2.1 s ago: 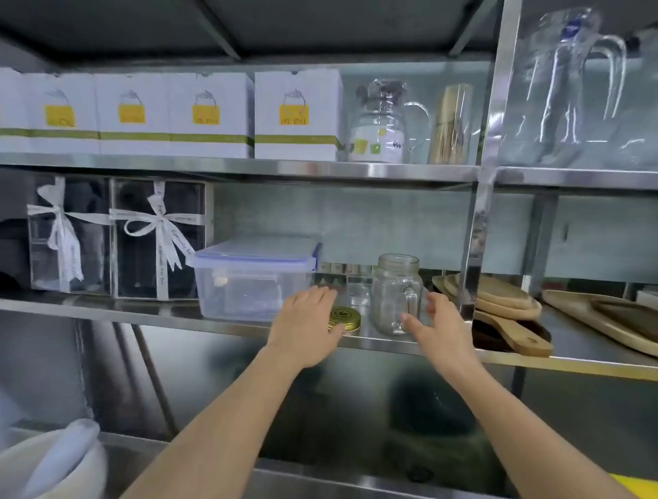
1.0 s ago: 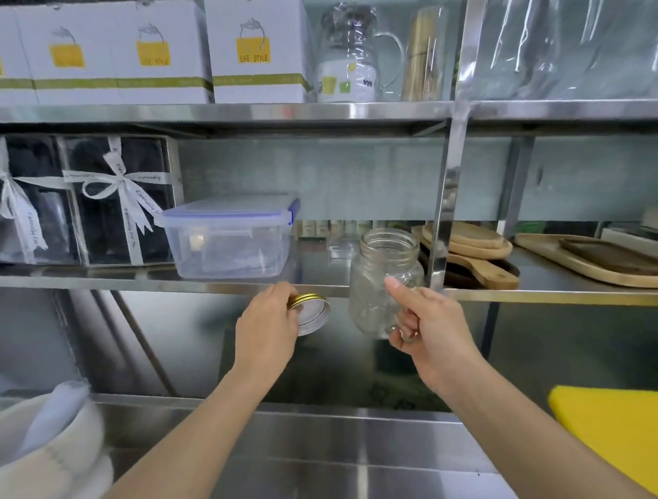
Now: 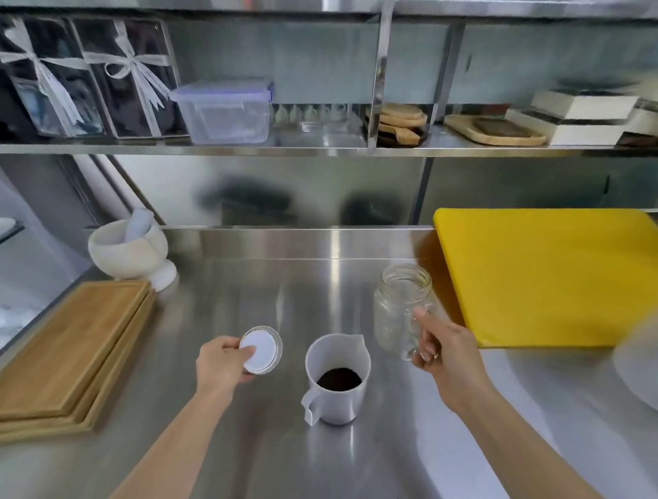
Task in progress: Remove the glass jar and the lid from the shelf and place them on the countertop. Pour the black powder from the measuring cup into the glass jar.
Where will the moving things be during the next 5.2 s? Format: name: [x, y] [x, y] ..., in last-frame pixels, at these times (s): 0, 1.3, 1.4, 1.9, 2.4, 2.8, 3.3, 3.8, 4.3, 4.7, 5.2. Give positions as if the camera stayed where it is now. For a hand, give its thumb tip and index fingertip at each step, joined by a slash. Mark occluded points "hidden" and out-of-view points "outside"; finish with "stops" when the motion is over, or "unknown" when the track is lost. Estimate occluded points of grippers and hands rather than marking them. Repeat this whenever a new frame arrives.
glass jar with handle: [403, 312] [412, 402] [413, 401] [412, 402] [411, 403] [414, 403] [429, 429] [429, 429] [429, 429] [421, 407] [409, 413]
gold metal jar lid: [260, 350] [277, 416] stops
small plastic measuring cup: [337, 379] [337, 379] [337, 379] [337, 379] [345, 314] [418, 282] [468, 331] [485, 343] [494, 353] [484, 362] [497, 365]
left hand: [252, 352]/[247, 348] [259, 401]/[257, 408] [264, 378]/[260, 383] [309, 360]/[303, 369] [321, 315]/[324, 321] [411, 285]/[407, 283] [465, 341]/[458, 340] [482, 362]/[477, 360] [479, 352]/[454, 323] [451, 409]/[408, 341] [409, 441]/[422, 349]
right hand: [413, 309]/[431, 341] [424, 414]/[428, 448] [425, 413]/[428, 449] [423, 413]/[425, 450] [421, 413]/[423, 446] [418, 420]/[425, 451] [474, 424]/[476, 443] [498, 391]/[491, 405] [539, 378]/[544, 417] [539, 387]/[542, 420] [563, 392]/[570, 423]

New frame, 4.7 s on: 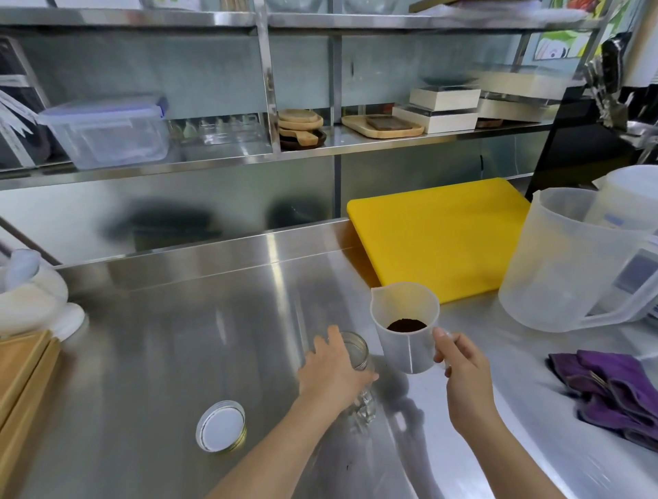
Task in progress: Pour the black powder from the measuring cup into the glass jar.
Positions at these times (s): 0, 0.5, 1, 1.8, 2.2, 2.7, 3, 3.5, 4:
glass jar with handle: [353, 376] [341, 384] [338, 383] [329, 383] stops
small plastic measuring cup: [406, 326] [415, 326] [417, 324] [392, 336] [374, 316] [360, 314] [352, 315] [343, 320] [339, 320]
left hand: [378, 370]/[335, 322] [345, 408]/[346, 325] [324, 405]/[321, 351] [312, 389]/[307, 416] stops
right hand: [435, 329]/[441, 354] [451, 328]/[458, 350] [454, 323]/[462, 346] [415, 303]/[412, 310] [387, 288]/[384, 292] [351, 291]/[356, 286] [335, 298]/[342, 288] [321, 305]/[334, 297] [316, 315]/[327, 307]

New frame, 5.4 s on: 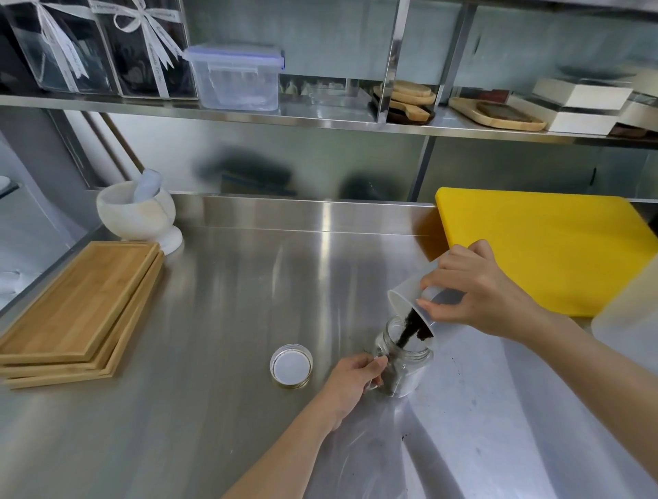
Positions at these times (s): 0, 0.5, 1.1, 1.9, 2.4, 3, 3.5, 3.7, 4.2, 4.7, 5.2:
small plastic measuring cup: [432, 296] [432, 293] [432, 289] [431, 289] [429, 290] [429, 288] [430, 283] [429, 283] [428, 285] [429, 283] [428, 290]
right hand: [417, 295]/[425, 289] [419, 293]/[427, 288] [421, 291]/[430, 285] [419, 293]/[428, 286] [416, 295]/[426, 288] [415, 294]/[429, 289] [417, 292]/[430, 285] [414, 294]/[430, 287] [416, 299]/[431, 291] [419, 301]/[430, 291] [425, 309]/[428, 300]

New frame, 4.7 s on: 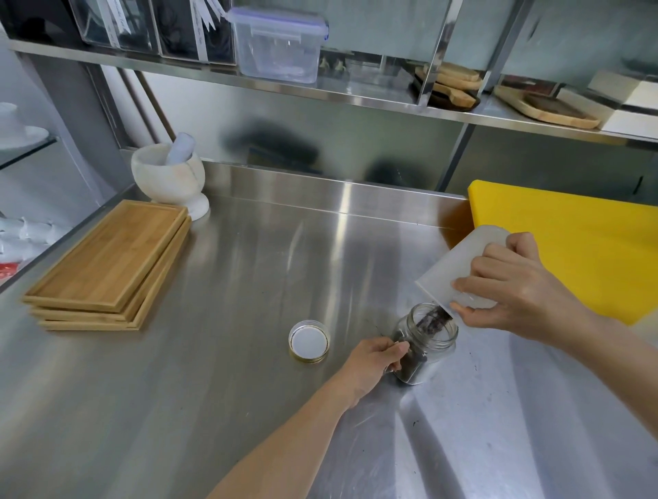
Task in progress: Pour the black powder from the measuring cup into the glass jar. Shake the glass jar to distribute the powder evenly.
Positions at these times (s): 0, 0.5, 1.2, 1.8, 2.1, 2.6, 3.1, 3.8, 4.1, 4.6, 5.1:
glass jar with handle: [425, 345] [423, 346] [425, 345] [427, 346] [426, 345] [425, 345] [425, 342] [413, 347] [415, 347] [435, 346] [442, 356]
small plastic measuring cup: [465, 273] [463, 280] [497, 286] [495, 330] [492, 340] [517, 338] stops
left hand: [407, 343]/[401, 360] [407, 344]/[402, 363] [408, 344]/[399, 364] [406, 343]/[399, 363] [406, 343]/[400, 365] [404, 342]/[401, 365] [410, 344]/[403, 368] [385, 323]/[390, 324] [401, 315]/[406, 318] [380, 297]/[390, 314] [426, 307]/[432, 318]
right hand: [453, 290]/[465, 282] [457, 299]/[463, 290] [534, 276]/[525, 276] [535, 333]/[526, 333] [529, 349]/[519, 349] [531, 303]/[534, 290] [412, 359]/[446, 318] [410, 377]/[421, 382] [405, 371]/[422, 385] [466, 315]/[481, 361] [448, 317]/[449, 339]

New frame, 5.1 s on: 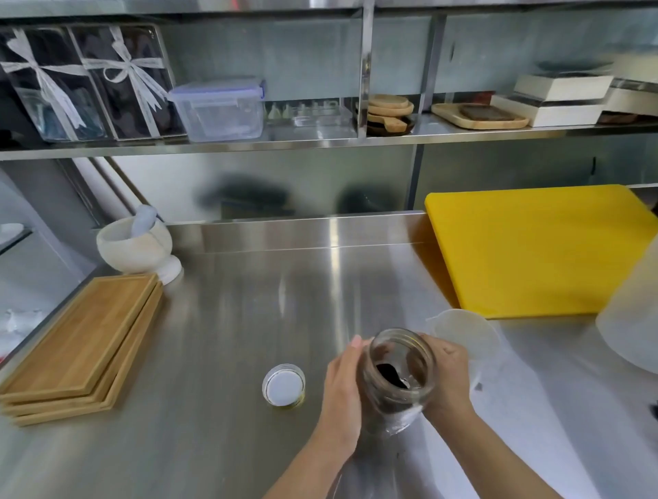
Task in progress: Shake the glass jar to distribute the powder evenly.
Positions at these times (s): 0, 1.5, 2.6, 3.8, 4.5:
glass jar with handle: [396, 381] [391, 388] [351, 373] [333, 354] [362, 375]
left hand: [364, 336]/[384, 343] [354, 342]/[373, 362] [371, 402]/[342, 338] [288, 319]/[339, 328] [325, 335]/[366, 345]
right hand: [402, 339]/[401, 362] [411, 366]/[408, 371] [376, 329]/[362, 347] [407, 305]/[386, 297] [385, 335]/[349, 350]

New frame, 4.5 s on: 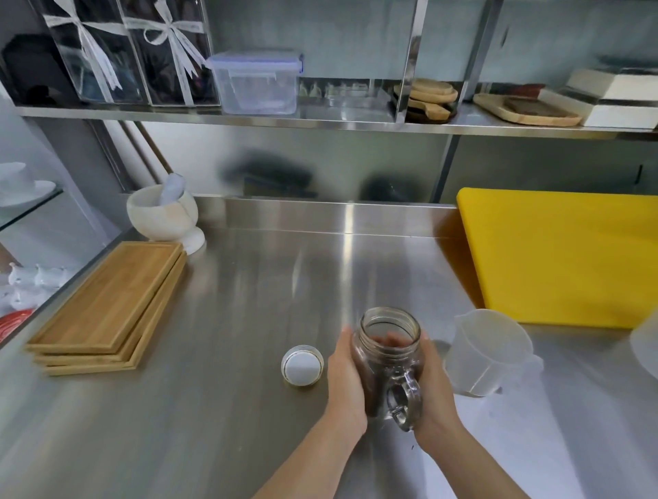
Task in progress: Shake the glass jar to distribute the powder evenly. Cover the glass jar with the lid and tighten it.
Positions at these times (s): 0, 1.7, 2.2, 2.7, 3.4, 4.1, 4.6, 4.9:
glass jar with handle: [388, 365] [387, 401] [388, 400] [389, 400] [388, 401] [392, 401] [402, 402] [402, 402]
gold metal jar lid: [302, 366] [302, 366] [302, 373] [326, 318] [391, 369] [395, 372] [405, 370] [403, 373]
left hand: [352, 322]/[392, 335] [367, 364]/[376, 369] unknown
right hand: [415, 327]/[377, 338] [325, 371]/[292, 330] [316, 378]/[276, 382] [319, 339]/[298, 307] [384, 395]/[371, 348] [392, 402]/[357, 351] [410, 398]/[365, 363] [406, 392]/[363, 352]

